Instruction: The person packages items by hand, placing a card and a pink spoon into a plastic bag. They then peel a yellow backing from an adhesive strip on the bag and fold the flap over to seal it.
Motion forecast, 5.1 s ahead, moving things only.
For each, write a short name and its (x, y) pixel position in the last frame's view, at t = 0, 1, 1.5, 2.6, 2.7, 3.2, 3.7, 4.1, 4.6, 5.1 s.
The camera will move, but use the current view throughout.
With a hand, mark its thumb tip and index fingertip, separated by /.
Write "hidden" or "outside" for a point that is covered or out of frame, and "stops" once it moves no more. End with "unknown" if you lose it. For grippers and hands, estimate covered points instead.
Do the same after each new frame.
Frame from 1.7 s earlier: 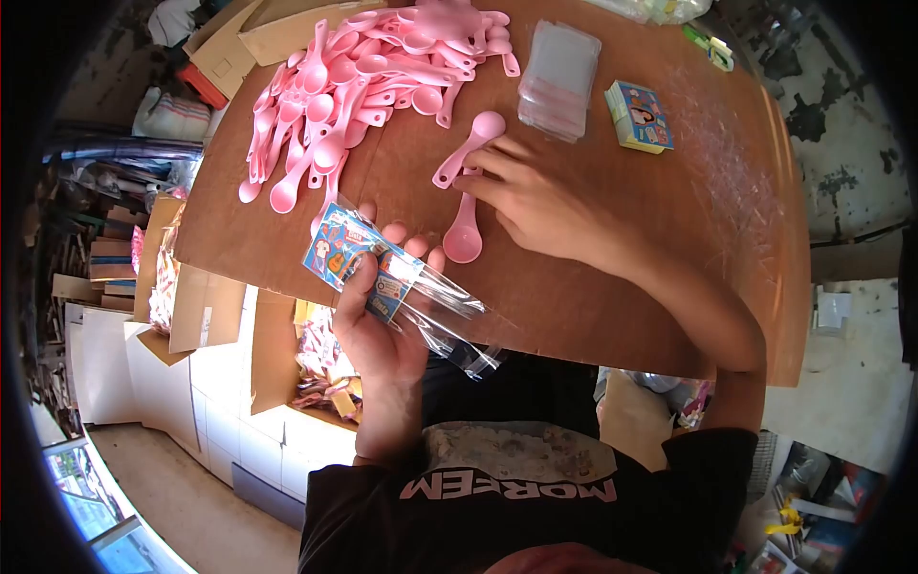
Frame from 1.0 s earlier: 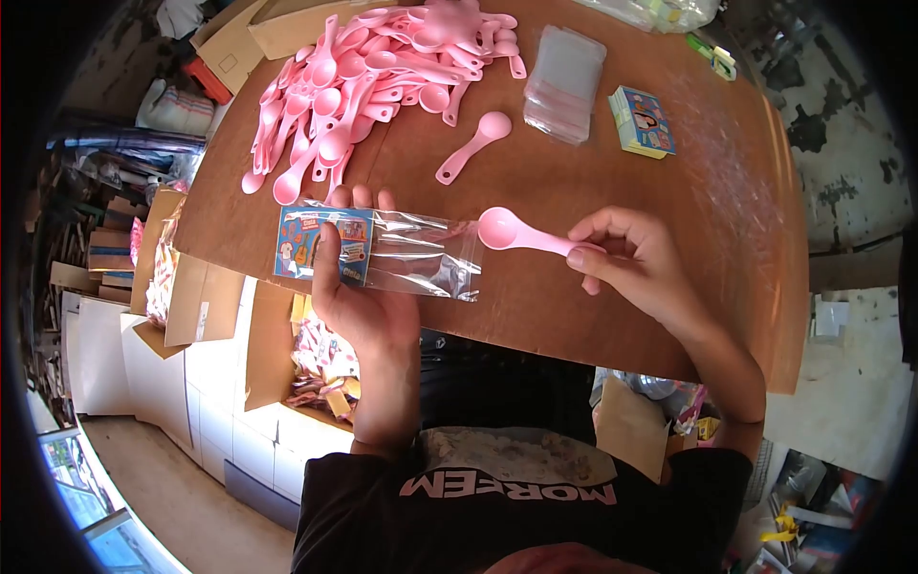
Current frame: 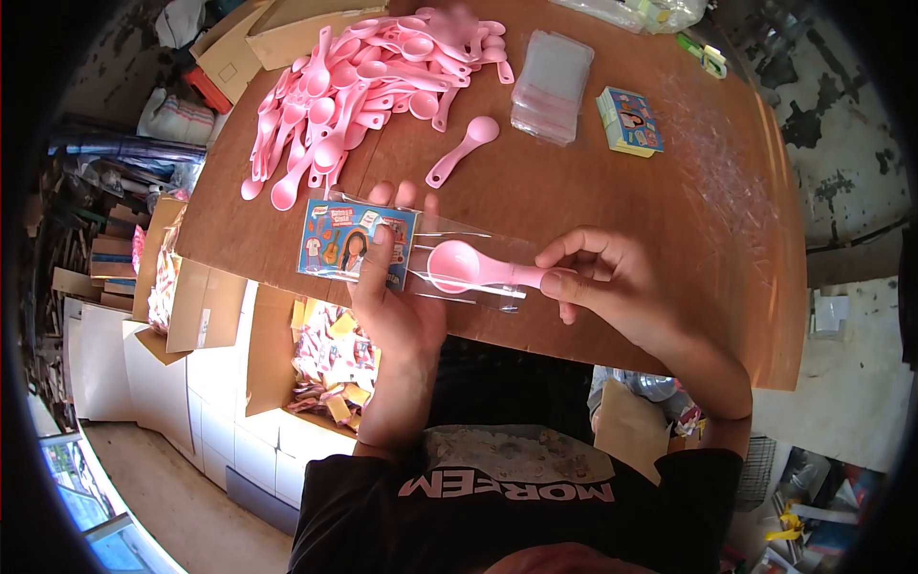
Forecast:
pink plastic spoon: (491, 271) (469, 254) (699, 167) (588, 279) (576, 290) hidden hidden hidden hidden (570, 306)
blue picture card with yellow back: (357, 244) (433, 252) (674, 165) (564, 303) (572, 322) hidden hidden hidden hidden (568, 339)
clear plastic bag: (419, 254) (479, 270) (689, 171) (584, 280) (600, 280) (615, 287) (615, 298) (613, 313) (617, 315) (616, 283)
left hand: (379, 233)/(368, 192) (469, 247)/(472, 212) (559, 400)/(586, 365) (587, 260)/(599, 241) (588, 248)/(599, 232) (595, 270)/(607, 237) (594, 289)/(608, 264) (598, 292)/(610, 262) (595, 309)/(604, 284) (591, 285)/(598, 249)
right hand: (546, 281)/(541, 266) (549, 291)/(549, 253) (754, 159)/(755, 141) (619, 241)/(624, 222) (629, 234)/(639, 213) (649, 245)/(650, 223) (670, 258)/(675, 247) (643, 268)/(656, 252) (658, 281)/(652, 277) (774, 202)/(759, 196)

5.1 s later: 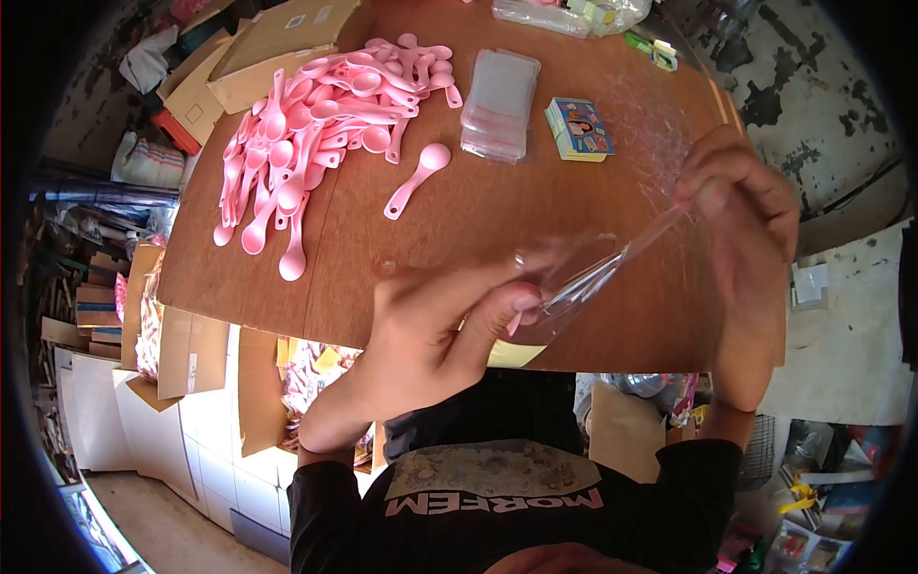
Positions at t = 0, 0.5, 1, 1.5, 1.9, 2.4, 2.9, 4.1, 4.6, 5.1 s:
pink plastic spoon: (514, 321) (469, 276) (548, 239) (541, 255) (542, 259) (538, 260) (533, 264) (391, 398) hidden hidden
blue picture card with yellow back: (515, 353) (482, 302) (539, 261) (533, 296) (532, 296) (528, 317) (523, 320) (366, 427) hidden hidden
clear plastic bag: (556, 294) (502, 273) (558, 239) (532, 266) (537, 264) (533, 286) (532, 301) (371, 420) hidden hidden
left hand: (532, 300)/(535, 265) (460, 242)/(467, 221) (541, 260)/(527, 192) (535, 267)/(541, 244) (515, 252)/(526, 231) (503, 246)/(516, 231) (483, 255)/(505, 254) (379, 399)/(377, 383) (367, 384)/(369, 372) (435, 415)/(452, 391)
right hand: (709, 191)/(695, 187) (697, 126)/(693, 121) (566, 243)/(566, 218) (579, 254)/(572, 222) (579, 250)/(568, 233) (584, 249)/(572, 237) (582, 258)/(565, 256) (555, 281)/(557, 246) (537, 127)/(536, 118) (516, 115)/(515, 111)

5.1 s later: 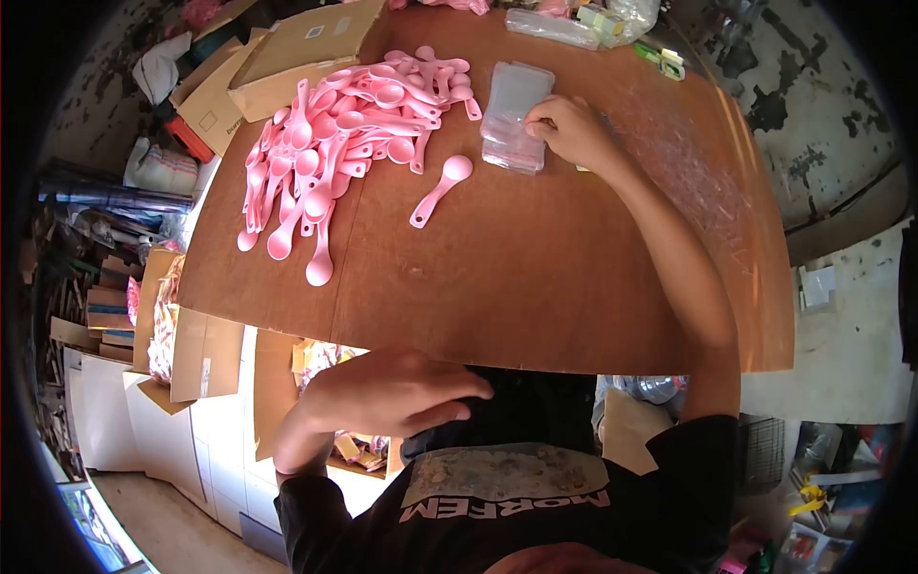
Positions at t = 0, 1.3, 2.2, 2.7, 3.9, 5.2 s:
blue picture card with yellow back: hidden (622, 128) (537, 271) (526, 258) (526, 268) (316, 268)
clear plastic bag: (516, 115) (464, 250) (472, 236) (513, 244) (537, 265) (354, 283)
left hand: (464, 412)/(480, 390) (466, 245)/(451, 195) (486, 231)/(441, 187) (515, 240)/(477, 192) (521, 256)/(529, 217) (312, 273)/(332, 238)
right hand: (535, 129)/(533, 124) (642, 137)/(642, 133) (567, 283)/(572, 255) (577, 280)/(583, 243) (574, 283)/(582, 258) (444, 212)/(425, 200)

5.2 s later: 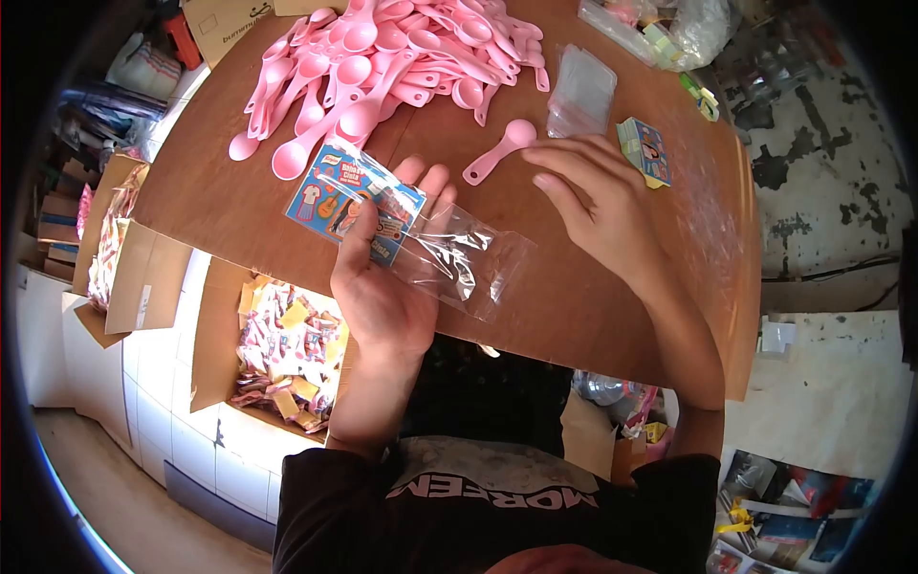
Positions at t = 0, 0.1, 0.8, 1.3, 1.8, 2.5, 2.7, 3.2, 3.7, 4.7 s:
pink plastic spoon: (501, 151) (501, 151) (563, 301) (594, 276) (662, 261) (630, 273) (619, 276) (608, 275) (596, 274) (586, 245)
blue picture card with yellow back: (356, 202) (352, 201) (378, 183) (521, 206) (646, 238) (687, 323) (676, 324) (678, 329) (680, 335) (638, 301)
clear plastic bag: (413, 234) (408, 231) (434, 212) (563, 239) (670, 261) (702, 285) (699, 289) (701, 303) (703, 287) (646, 272)
left hand: (356, 207)/(390, 169) (350, 202)/(379, 166) (370, 176)/(399, 147) (520, 197)/(555, 172) (598, 214)/(621, 207) (696, 277)/(696, 220) (690, 261)/(692, 246) (677, 278)/(699, 256) (690, 259)/(695, 222) (637, 247)/(645, 230)
right hand: (546, 182)/(534, 161) (512, 167)/(492, 150) (616, 331)/(631, 329) (653, 317)/(670, 323) (717, 299)/(734, 295) (732, 266)/(731, 253) (731, 264)/(730, 249) (728, 267)/(736, 264) (834, 240)/(825, 230) (676, 257)/(666, 240)

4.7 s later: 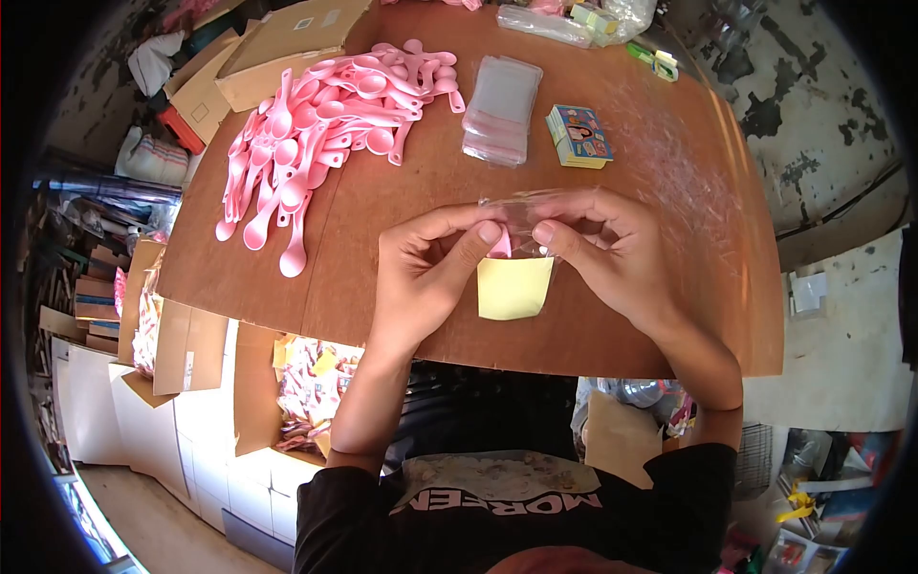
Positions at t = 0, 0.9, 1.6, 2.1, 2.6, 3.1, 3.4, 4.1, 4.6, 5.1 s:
pink plastic spoon: (499, 245) (512, 263) hidden hidden hidden hidden hidden hidden hidden hidden
blue picture card with yellow back: (514, 287) (525, 311) (422, 412) hidden hidden hidden hidden hidden hidden hidden
blue picture card with yellow back: (584, 133) (584, 133) (584, 133) (584, 133) (584, 133) (584, 133) (584, 133) (586, 134) (608, 241) (557, 261)
clear plastic bag: (516, 255) (534, 291) (431, 411) hidden hidden hidden hidden hidden hidden hidden
clear plastic bag: hidden hidden (506, 105) (499, 107) (503, 112) (518, 107) (505, 268) (461, 258) (464, 246) (468, 248)
left hand: (492, 233)/(502, 213) (489, 253)/(505, 247) (420, 411)/(423, 403) (354, 392)/(365, 379) (419, 397)/(446, 396) (474, 159)/(479, 154) (501, 236)/(536, 241) (478, 244)/(482, 211) (485, 237)/(463, 201) (488, 236)/(464, 199)
right hand: (547, 229)/(537, 215) (584, 259)/(565, 255) (567, 165)/(562, 151) (506, 138)/(511, 131) (516, 137)/(510, 136) (555, 113)/(552, 108) (556, 287)/(547, 278) (618, 159)/(613, 149) (653, 265)/(646, 250) (597, 297)/(599, 281)

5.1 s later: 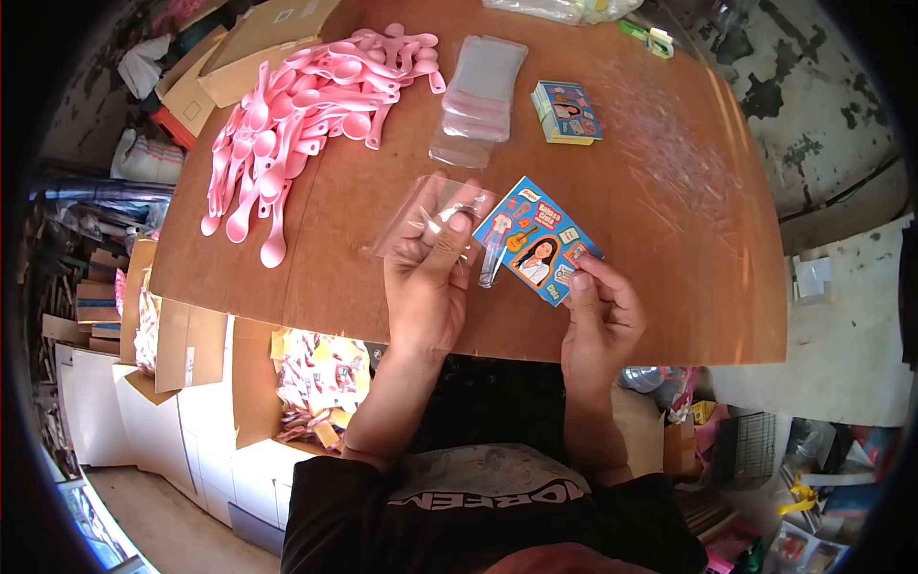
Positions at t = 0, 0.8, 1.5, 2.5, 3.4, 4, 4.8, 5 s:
pink plastic spoon: hidden hidden hidden hidden (336, 198) (378, 137) (409, 264) (409, 252)
blue picture card with yellow back: (539, 241) (479, 234) (480, 253) (288, 262) (254, 272) (255, 265) (315, 241) (353, 246)
clear plastic bag: (438, 230) (474, 228) (478, 251) (325, 287) (283, 280) (298, 270) (358, 252) (383, 254)
left hand: (456, 215)/(436, 178) (516, 248)/(509, 206) (446, 240)/(447, 188) (277, 263)/(294, 216) (242, 271)/(256, 232) (241, 266)/(246, 226) (341, 236)/(322, 195) (371, 228)/(376, 198)
right hand: (580, 278)/(583, 261) (539, 271)/(557, 240) (525, 281)/(541, 245) (460, 283)/(444, 276) (350, 210)/(343, 204) (381, 168)/(381, 159) (465, 273)/(445, 226) (472, 253)/(454, 211)

